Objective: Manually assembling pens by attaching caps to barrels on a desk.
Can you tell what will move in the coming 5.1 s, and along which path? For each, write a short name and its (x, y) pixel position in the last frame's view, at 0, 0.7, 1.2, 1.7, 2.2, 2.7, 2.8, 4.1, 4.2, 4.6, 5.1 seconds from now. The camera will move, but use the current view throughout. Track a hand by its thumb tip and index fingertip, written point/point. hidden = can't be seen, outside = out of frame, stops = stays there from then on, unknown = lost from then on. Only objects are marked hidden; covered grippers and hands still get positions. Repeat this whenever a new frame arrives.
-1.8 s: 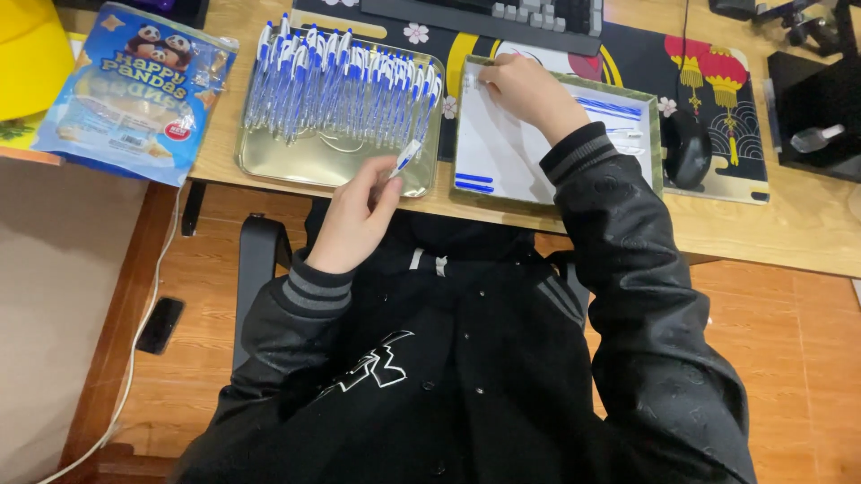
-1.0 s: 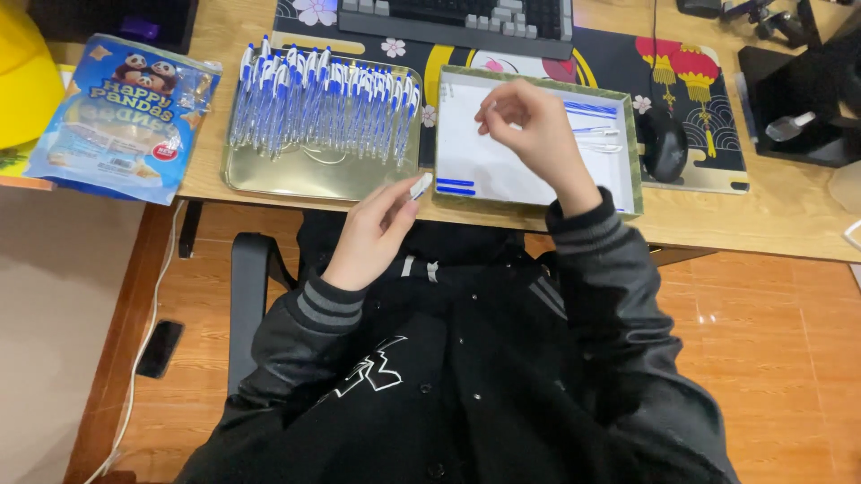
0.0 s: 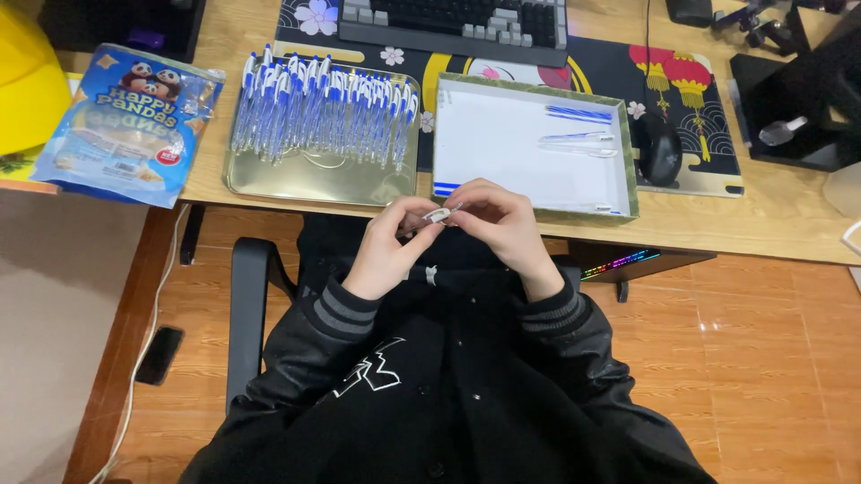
clear pen barrel with white clip: (432, 218) (430, 214) (427, 213) (423, 212) (421, 228) (419, 232) (419, 230) (409, 227) stops
thin blue ink refill: hidden hidden (576, 112) (579, 70) (498, 196) (483, 191) (481, 191) hidden hidden hidden hidden
blue pen push cap: (448, 186) (448, 186) (448, 186) (448, 186) (448, 186) (448, 186) (448, 186) (454, 182) (461, 184) (468, 183) (471, 199)
left hand: (442, 226)/(441, 206) (437, 221)/(437, 206) (435, 222)/(436, 207) (430, 220)/(443, 191) (442, 221)/(454, 218) (444, 226)/(448, 219) (442, 227)/(446, 220) (434, 217)/(443, 210) (429, 216)/(439, 210) (433, 219)/(444, 211) (426, 213)/(437, 203)
right hand: (450, 216)/(450, 206) (578, 121)/(578, 116) (586, 119)/(596, 121) (581, 115)/(574, 76) (502, 188)/(490, 184) (492, 182)/(501, 160) (489, 186)/(498, 163) (458, 185)/(459, 179) (467, 180)/(465, 176) (466, 187)/(460, 180) (472, 166)/(469, 145)

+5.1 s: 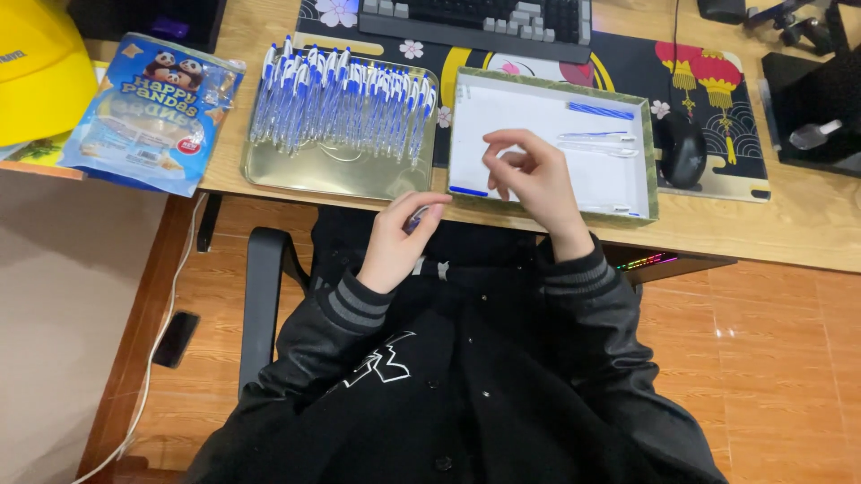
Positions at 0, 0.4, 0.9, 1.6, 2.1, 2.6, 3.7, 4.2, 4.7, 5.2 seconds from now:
clear pen barrel with white clip: (414, 219) (436, 226) (451, 233) (455, 234) (456, 230) (434, 222) (444, 227) (418, 173) (334, 85) hidden
blue pen push cap: (485, 194) (487, 210) (485, 222) (473, 228) (473, 229) (465, 222) (487, 230) (456, 164) hidden hidden
left hand: (439, 207)/(450, 197) (457, 225)/(464, 214) (471, 231)/(480, 218) (472, 233)/(480, 217) (471, 235)/(474, 215) (464, 231)/(445, 211) (464, 235)/(461, 218) (431, 182)/(426, 170) (354, 90)/(349, 89) (378, 112)/(350, 84)
right hand: (487, 161)/(486, 138) (464, 218)/(463, 188) (482, 222)/(480, 214) (483, 224)/(485, 218) (473, 226)/(474, 224) (473, 226)/(471, 212) (528, 241)/(550, 166) (545, 215)/(565, 166) (563, 196)/(565, 156) (660, 142)/(630, 128)

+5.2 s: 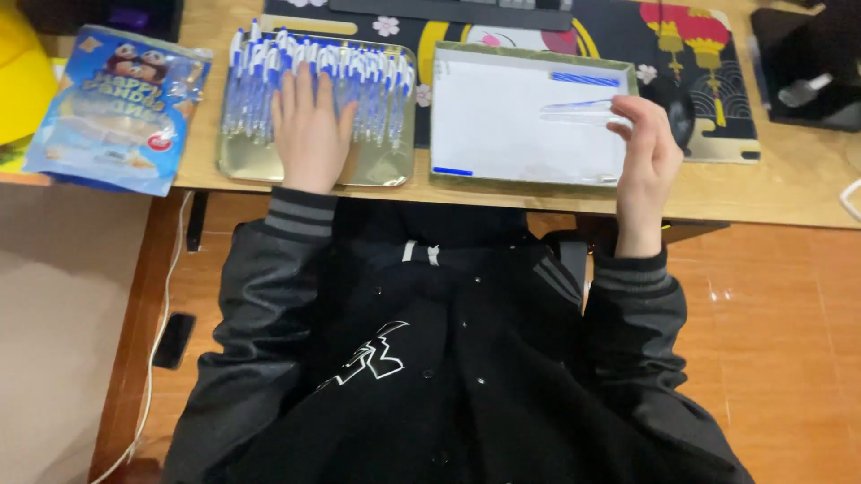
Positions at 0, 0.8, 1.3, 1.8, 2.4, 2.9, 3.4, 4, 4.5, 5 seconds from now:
clear pen barrel with white clip: (581, 177) (571, 179) (574, 145) (390, 166) (382, 182) (430, 212) (430, 235) (439, 225) (436, 221) (436, 217)
tiny metal pen spring: hidden hidden hidden hidden hidden hidden (472, 76) (464, 209) (454, 211) hidden
left hand: (354, 101)/(323, 73) (395, 186)/(376, 185) (398, 189)/(380, 187) (373, 180)/(374, 163) (367, 176)/(376, 171) (426, 204)/(428, 203) (443, 221)/(460, 205) (453, 221)/(466, 206) (453, 219)/(460, 205) (451, 219)/(451, 203)
right hand: (644, 115)/(613, 102) (560, 181)/(557, 174) (556, 141)/(554, 134) (425, 167)/(410, 147) (451, 78)/(453, 80) (448, 68)/(455, 58) (470, 83)/(466, 71) (468, 206)/(469, 197) (458, 213)/(453, 204) (456, 213)/(454, 205)

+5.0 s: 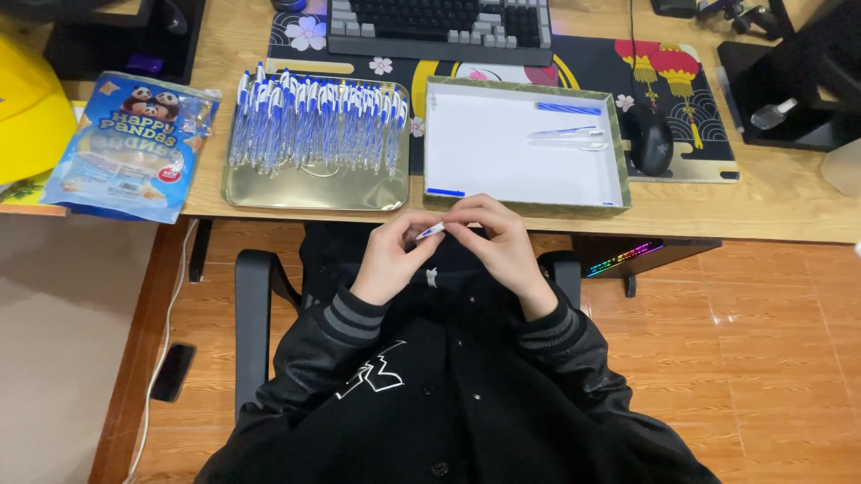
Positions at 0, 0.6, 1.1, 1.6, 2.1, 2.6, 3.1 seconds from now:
thin blue ink refill: hidden hidden (561, 108) (537, 83) (495, 189) (471, 190) hidden
right hand: (446, 227)/(443, 220) (546, 105)/(546, 111) (568, 113)/(572, 110) (547, 106)/(547, 81) (489, 187)/(478, 178) (465, 198)/(461, 184) (458, 208)/(448, 194)

